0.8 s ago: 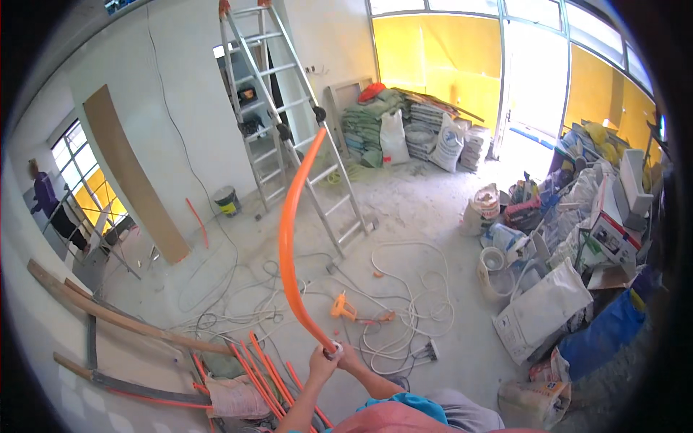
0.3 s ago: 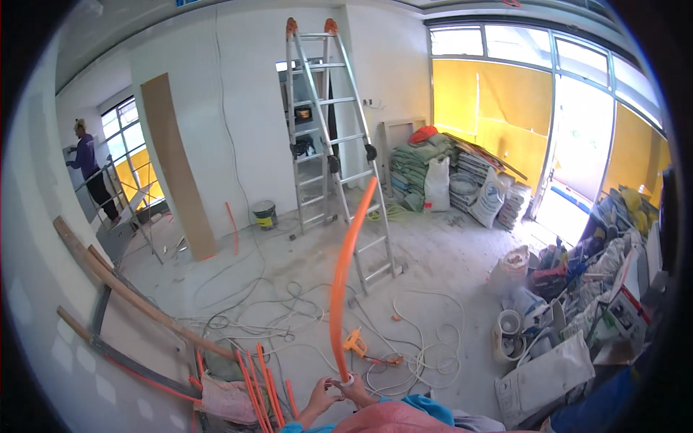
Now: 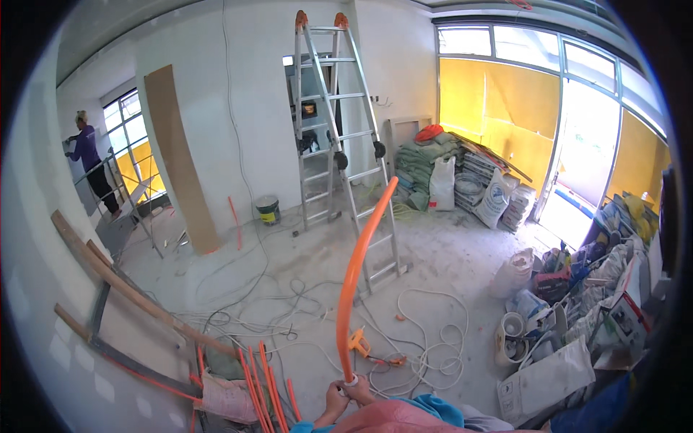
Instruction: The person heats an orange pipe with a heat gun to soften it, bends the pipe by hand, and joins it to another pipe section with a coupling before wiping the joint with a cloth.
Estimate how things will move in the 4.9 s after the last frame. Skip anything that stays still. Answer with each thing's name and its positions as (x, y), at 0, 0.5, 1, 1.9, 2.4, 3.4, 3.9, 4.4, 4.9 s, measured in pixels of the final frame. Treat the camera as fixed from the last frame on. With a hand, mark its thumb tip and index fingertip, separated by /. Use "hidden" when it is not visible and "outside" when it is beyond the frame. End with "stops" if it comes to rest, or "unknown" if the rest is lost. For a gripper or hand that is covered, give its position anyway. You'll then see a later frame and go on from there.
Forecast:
bent orange pipe: (345, 298) (357, 293) (352, 301) (349, 315) (383, 351) (392, 326) (406, 336) (428, 321) (433, 317)
left hand: (354, 392)/(344, 384) (350, 388)/(345, 380) (346, 389)/(341, 379) (345, 382)/(341, 374) (357, 394)/(353, 383) (354, 394)/(350, 381) (361, 392)/(357, 385) stops
right hand: (338, 382)/(346, 377) (337, 383)/(346, 378) (347, 387)/(344, 380) (339, 388)/(344, 369) (331, 369)/(331, 363) (329, 371)/(329, 370) (342, 365)/(341, 361) (341, 358)/(342, 356) (344, 354)/(345, 355)

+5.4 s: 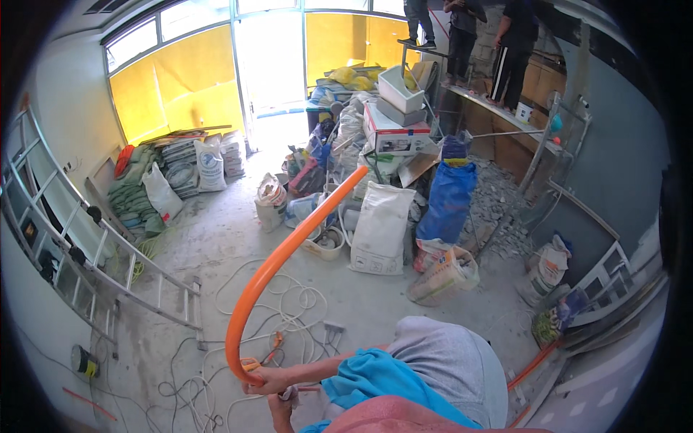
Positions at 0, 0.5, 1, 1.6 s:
bent orange pipe: (249, 298) (251, 304) (242, 323) (231, 297)
white wiping cloth: (289, 395) (283, 405) (269, 406) (285, 396)
left hand: (297, 393)/(288, 387) (277, 412)/(269, 409) (269, 405)/(262, 405) (294, 387)/(286, 385)
right hand: (252, 392)/(254, 392) (257, 387)/(253, 385) (249, 374)/(246, 374) (252, 390)/(249, 389)

